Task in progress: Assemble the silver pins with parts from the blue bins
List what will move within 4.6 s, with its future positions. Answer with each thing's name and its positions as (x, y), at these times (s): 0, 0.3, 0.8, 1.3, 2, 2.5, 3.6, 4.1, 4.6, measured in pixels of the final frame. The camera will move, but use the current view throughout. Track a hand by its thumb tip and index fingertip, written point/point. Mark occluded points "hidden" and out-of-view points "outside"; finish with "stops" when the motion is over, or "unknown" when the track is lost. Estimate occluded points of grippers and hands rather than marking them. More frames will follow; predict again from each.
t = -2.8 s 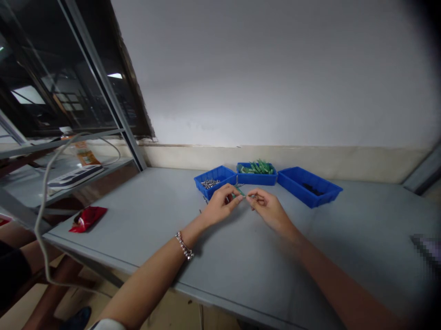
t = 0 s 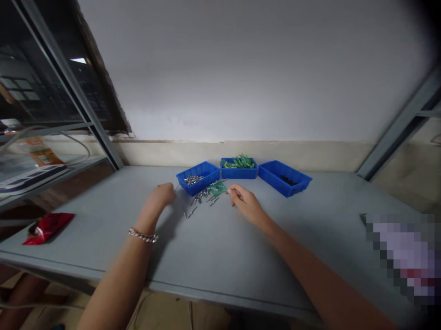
left hand: (172, 193)/(173, 193) (197, 180)/(199, 179) (219, 192)/(220, 191) (223, 190)/(222, 195) (224, 191)/(224, 192) (222, 189)/(222, 192) (194, 181)/(194, 184) (202, 202)/(202, 206) (202, 188)/(203, 188)
right hand: (229, 191)/(229, 197) (228, 190)/(226, 197) (232, 189)/(234, 200) (231, 191)/(236, 197) (230, 189)/(232, 193) (229, 192)/(230, 191) (232, 186)/(232, 189) (232, 187)/(230, 191) (231, 189)/(229, 194)

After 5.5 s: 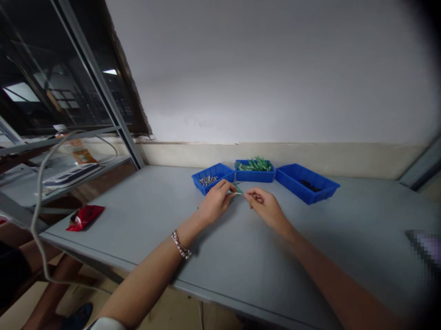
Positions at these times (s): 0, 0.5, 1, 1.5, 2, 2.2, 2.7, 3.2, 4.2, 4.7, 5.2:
silver pin: (238, 192) (241, 192) (199, 167) hidden hidden hidden hidden hidden hidden hidden hidden
silver pin: hidden hidden hidden hidden hidden hidden (241, 190) (243, 192) (202, 171) hidden hidden
left hand: (235, 193)/(236, 194) (237, 192)/(236, 198) (203, 169)/(205, 168) (213, 180)/(212, 177) (223, 195)/(222, 196) (219, 194)/(219, 194) (236, 190)/(236, 193) (240, 193)/(238, 193) (203, 173)/(204, 172) (208, 180)/(207, 181) unknown
right hand: (245, 195)/(245, 198) (244, 196)/(245, 197) (249, 190)/(247, 192) (249, 190)/(247, 193) (247, 192)/(245, 197) (248, 191)/(246, 197) (246, 194)/(245, 195) (248, 191)/(249, 195) (267, 193)/(263, 187) unknown

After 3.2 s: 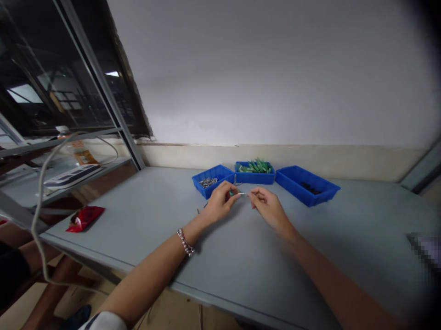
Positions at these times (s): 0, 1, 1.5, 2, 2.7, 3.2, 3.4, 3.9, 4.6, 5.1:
silver pin: (243, 194) (203, 173) hidden hidden hidden hidden hidden hidden hidden hidden
silver pin: hidden hidden hidden hidden (238, 202) (243, 205) (243, 205) (244, 203) (232, 195) hidden
left hand: (240, 195)/(238, 195) (203, 174)/(204, 173) (208, 181)/(208, 182) unknown
right hand: (248, 193)/(250, 197) (267, 195)/(263, 189) unknown

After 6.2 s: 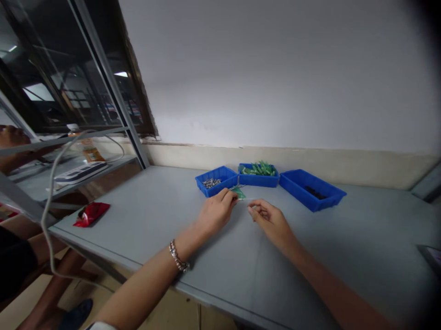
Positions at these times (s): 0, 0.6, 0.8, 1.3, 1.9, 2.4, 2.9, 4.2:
silver pin: (240, 200) (244, 205) (244, 205) (226, 186) hidden hidden hidden hidden
silver pin: hidden hidden hidden hidden hidden hidden (239, 204) (223, 191)
left hand: (237, 200)/(237, 200) (242, 206)/(241, 204) (243, 207)/(240, 205) (224, 188)/(224, 188) (212, 185)/(213, 181) (214, 202)/(217, 201) (239, 202)/(238, 200) (225, 192)/(226, 193)

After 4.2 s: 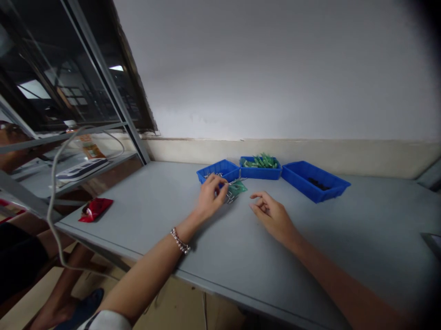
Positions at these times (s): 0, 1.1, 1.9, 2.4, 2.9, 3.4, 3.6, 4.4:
left hand: (227, 185)/(228, 186) (208, 173)/(208, 171) (229, 182)/(230, 180) (258, 194)/(260, 194) (260, 192)/(258, 201) (260, 191)/(261, 196) stops
right hand: (253, 204)/(250, 200) (254, 201)/(249, 201) (253, 203)/(249, 207) (266, 191)/(263, 201) (266, 193)/(265, 201) (267, 190)/(268, 199) (266, 191)/(266, 197) (266, 190)/(266, 196)

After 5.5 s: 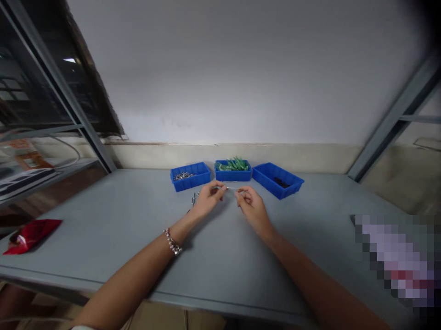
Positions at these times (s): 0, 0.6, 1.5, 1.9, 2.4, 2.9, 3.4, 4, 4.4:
left hand: (225, 185)/(224, 188) (181, 175)/(184, 176) unknown
right hand: (237, 193)/(237, 193) (238, 192)/(237, 194) (236, 194)/(233, 197) (235, 195)/(233, 199) (232, 198)/(230, 205) (231, 197)/(225, 206) (235, 193)/(229, 204) (233, 196)/(232, 201) (233, 196)/(233, 199)

